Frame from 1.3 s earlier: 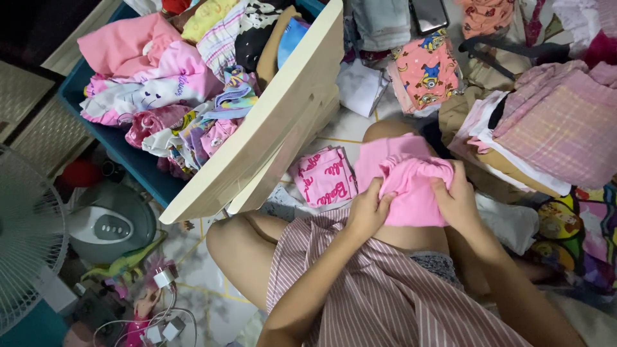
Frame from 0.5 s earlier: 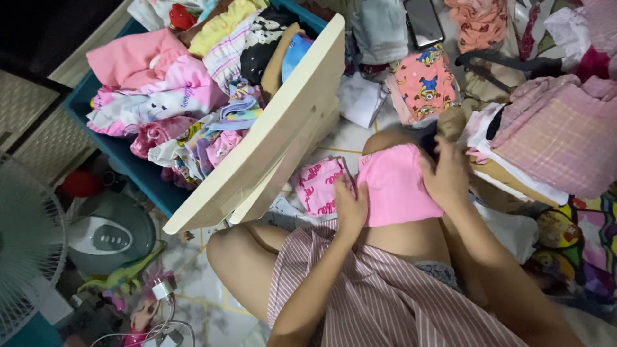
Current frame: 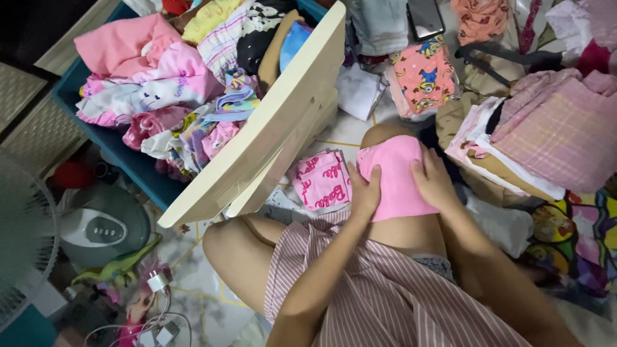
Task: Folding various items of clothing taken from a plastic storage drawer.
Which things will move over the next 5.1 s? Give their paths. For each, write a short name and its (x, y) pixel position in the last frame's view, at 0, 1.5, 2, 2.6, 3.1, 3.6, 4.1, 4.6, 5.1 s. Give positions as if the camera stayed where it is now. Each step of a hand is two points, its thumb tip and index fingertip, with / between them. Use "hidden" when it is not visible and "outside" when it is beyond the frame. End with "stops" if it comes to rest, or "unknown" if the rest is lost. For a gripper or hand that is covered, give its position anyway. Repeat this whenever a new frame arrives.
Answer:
plain pink garment: (395, 178) (327, 180) (317, 187) stops
pink velvet top with white straps: (154, 124) (154, 124) (154, 124) (154, 110) (241, 159) (389, 218) (388, 199) (391, 196) (399, 187)
left hand: (379, 168)/(352, 159) (306, 182)/(286, 174) (177, 171)/(176, 152) (127, 108)/(120, 87) (227, 160)/(200, 137) (357, 191)/(363, 191) (362, 199)/(339, 171) (380, 204)/(371, 199) (390, 210)/(380, 198)
right hand: (415, 163)/(424, 141) (330, 170)/(325, 148) (329, 173)/(324, 163) (328, 185)/(323, 176) (327, 213)/(362, 155) (422, 206)/(424, 184) (413, 197)/(429, 171) (407, 201)/(421, 175) (430, 182)/(436, 171)

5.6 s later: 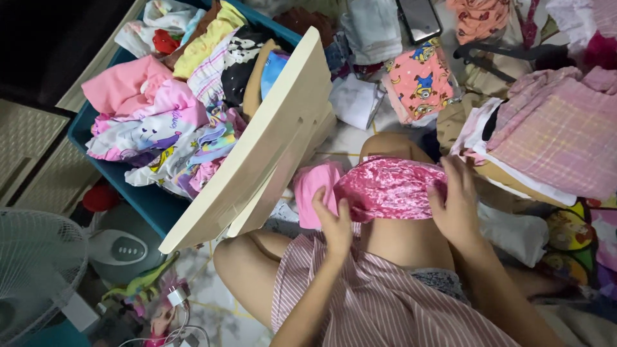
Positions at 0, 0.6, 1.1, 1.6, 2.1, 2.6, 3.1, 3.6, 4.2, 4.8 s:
pink velvet top with white straps: (390, 189) (394, 185) (391, 186) (378, 189) (396, 213) (404, 195) (411, 188) (400, 182) (400, 192) (350, 173)
left hand: (343, 202)/(326, 189) (373, 181)/(349, 166) (357, 191)/(359, 188) (362, 209)/(341, 173) (378, 230)/(381, 197) (380, 219)/(381, 198) (396, 170)/(389, 161) (402, 172)/(380, 152) (402, 180)/(381, 166) (344, 178)/(333, 169)
right hand: (430, 187)/(445, 158) (397, 198)/(408, 167) (374, 212)/(383, 173) (390, 208)/(386, 200) (403, 237)/(403, 202) (418, 222)/(412, 209) (429, 183)/(427, 178) (406, 186)/(425, 154) (410, 166)/(416, 143) (372, 173)/(382, 145)

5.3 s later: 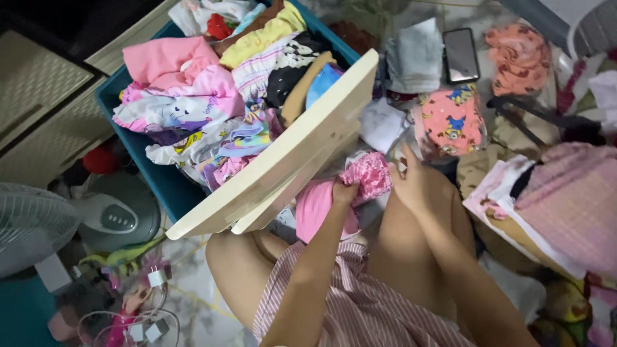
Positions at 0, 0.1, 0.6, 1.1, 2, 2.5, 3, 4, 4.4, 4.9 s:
white cartoon-print top: (190, 147) (190, 147) (190, 147) (190, 147) (172, 124) (433, 203) (440, 237) (414, 224) (406, 220) (418, 227)
left hand: (360, 175)/(354, 170) (357, 176)/(350, 170) (357, 175)/(339, 167) (344, 206)/(349, 192) (125, 94)/(140, 91) (362, 186)/(378, 169) (439, 278)/(418, 215) (380, 209)/(389, 208) (410, 240)/(394, 213) (391, 221)/(393, 205)
right hand: (390, 163)/(405, 143) (392, 164)/(407, 143) (397, 155)/(410, 138) (388, 157)/(395, 139) (390, 189)/(387, 176) (504, 228)/(452, 188) (456, 231)/(447, 220) (434, 242)/(439, 228) (411, 244)/(424, 206) (444, 237)/(448, 217)

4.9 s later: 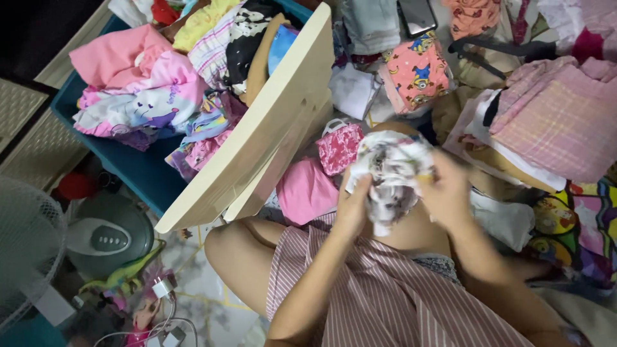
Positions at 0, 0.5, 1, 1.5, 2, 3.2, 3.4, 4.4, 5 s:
white cartoon-print top: (389, 173) (394, 199) (394, 201) (398, 206) (401, 197) (415, 160) (408, 161) (435, 174) (452, 180)
left hand: (364, 176)/(364, 162) (342, 160)/(345, 157) (354, 171)/(341, 153) (402, 166)/(417, 162) (410, 196)/(433, 157) (399, 161)/(403, 142) (427, 176)/(424, 158) (432, 188)/(413, 139) (433, 199)/(427, 176)
right hand: (415, 178)/(415, 158) (436, 149)/(435, 138) (420, 168)/(430, 156) (416, 180)/(423, 168) (426, 197)/(425, 186) (461, 196)/(454, 170) (444, 194)/(444, 165) (466, 172)/(478, 181) (467, 164)/(467, 162)

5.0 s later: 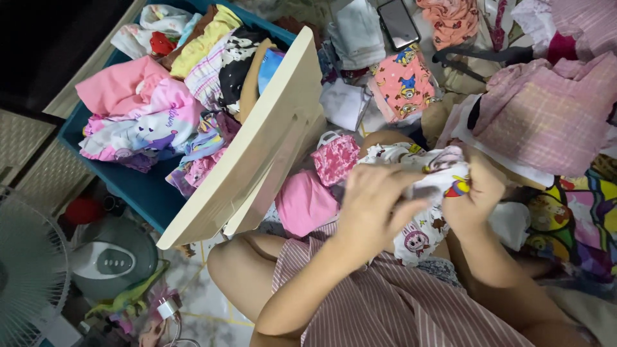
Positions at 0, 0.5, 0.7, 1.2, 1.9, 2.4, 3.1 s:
white cartoon-print top: (434, 178) (386, 175) (371, 177) (425, 157) (403, 187) (417, 180) (431, 155)
left hand: (416, 196)/(407, 174) (358, 171)/(359, 179) (344, 160)/(347, 169) (325, 162)/(327, 148) (369, 234)/(367, 228) (345, 206)/(341, 184) (332, 177)/(333, 178)
right hand: (450, 163)/(450, 162) (424, 170)/(423, 162) (397, 218)/(396, 193) (511, 159)/(515, 154) (463, 235)/(472, 226) (506, 194)/(525, 193) (535, 153)/(556, 156)

